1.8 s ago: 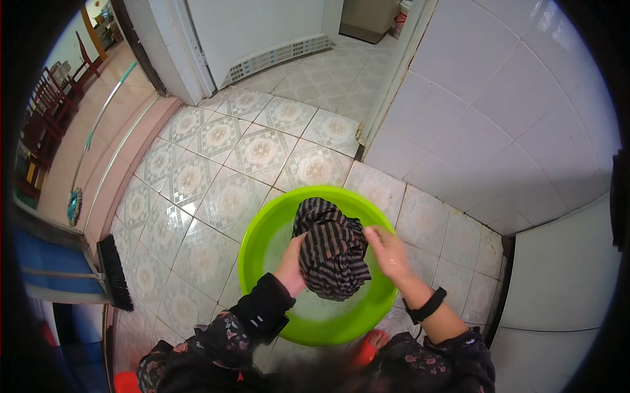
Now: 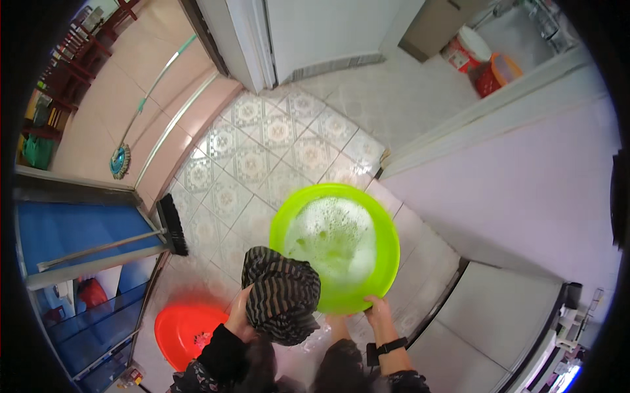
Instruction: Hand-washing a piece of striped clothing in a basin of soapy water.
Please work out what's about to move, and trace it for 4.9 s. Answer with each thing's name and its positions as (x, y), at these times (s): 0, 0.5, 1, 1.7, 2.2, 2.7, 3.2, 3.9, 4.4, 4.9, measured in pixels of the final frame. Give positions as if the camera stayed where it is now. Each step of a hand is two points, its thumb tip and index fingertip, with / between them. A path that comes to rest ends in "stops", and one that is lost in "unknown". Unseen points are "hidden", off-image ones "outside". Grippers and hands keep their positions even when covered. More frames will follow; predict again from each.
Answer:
dark striped garment: (282, 295) (196, 191) outside outside outside (496, 18) (513, 40) (529, 58) (546, 63) (542, 70)
lime green plastic basin: (335, 249) (355, 172) (345, 50) (437, 22) (486, 66) (514, 142) (534, 190) (581, 175) (538, 135) (528, 97)
left hand: (258, 286)/(274, 283) (157, 177)/(188, 168) outside outside outside (491, 10)/(497, 18) (510, 33)/(514, 40) (527, 52)/(531, 59) (545, 60)/(549, 66) (539, 63)/(545, 77)
right hand: (366, 297)/(367, 287) (398, 261)/(398, 243) (393, 119)/(387, 110) (447, 54)/(450, 54) (486, 82)/(485, 89) (518, 155)/(517, 157) (546, 201)/(546, 207) (579, 177)/(585, 176) (553, 138)/(554, 147) (525, 78)/(524, 90)

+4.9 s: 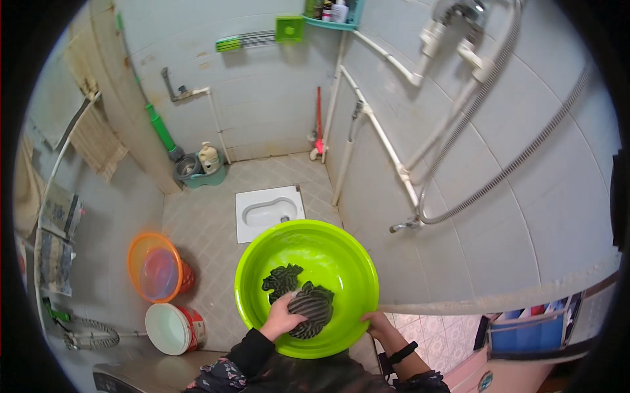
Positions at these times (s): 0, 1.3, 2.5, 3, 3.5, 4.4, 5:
dark striped garment: (305, 306) (335, 313) (315, 281) (319, 276) (311, 280) stops
lime green plastic basin: (306, 288) (342, 310) (319, 278) (321, 279) (312, 288) stops
chrome tap handle: (411, 225) (411, 225) (419, 223) (440, 222) (445, 216) (418, 226) (416, 227)
left hand: (306, 316)/(304, 296) (286, 334)/(290, 326) (295, 301)/(295, 298) (302, 299)/(302, 296) (297, 315)/(297, 307) (253, 322)/(245, 319) (237, 314)/(232, 310)
right hand: (360, 317)/(354, 307) (389, 318)/(393, 311) (426, 235)/(432, 216) (440, 227)/(452, 210) (442, 222)/(455, 201) (415, 242)/(425, 222) (421, 344)/(427, 330)

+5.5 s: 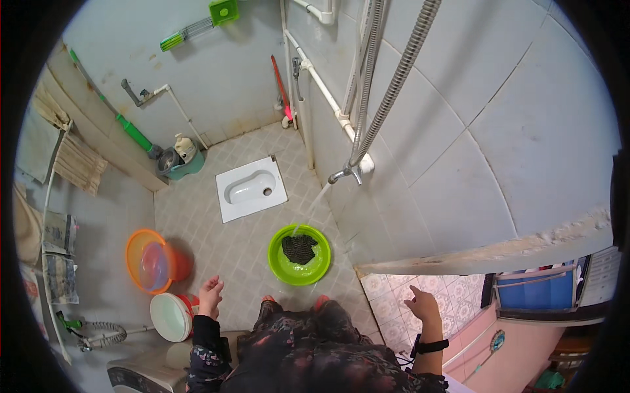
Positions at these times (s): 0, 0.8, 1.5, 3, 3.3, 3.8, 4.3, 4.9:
left hand: (221, 282)/(218, 277) (213, 262)/(213, 255) (216, 259)/(217, 249) (220, 260)/(220, 254) (225, 262)/(225, 256) stops
right hand: (405, 303)/(412, 287) (391, 307)/(400, 292) (391, 320)/(402, 307) (389, 329)/(402, 316) (391, 330)/(404, 315) (391, 326)/(403, 312) (394, 323)/(405, 308) (391, 328)/(403, 313)

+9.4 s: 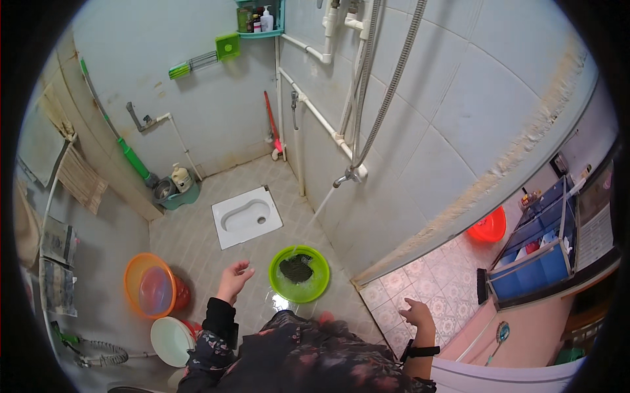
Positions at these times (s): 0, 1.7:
left hand: (252, 271)/(249, 263) (233, 276)/(229, 268)
right hand: (399, 313)/(406, 301) (366, 257)/(368, 239)

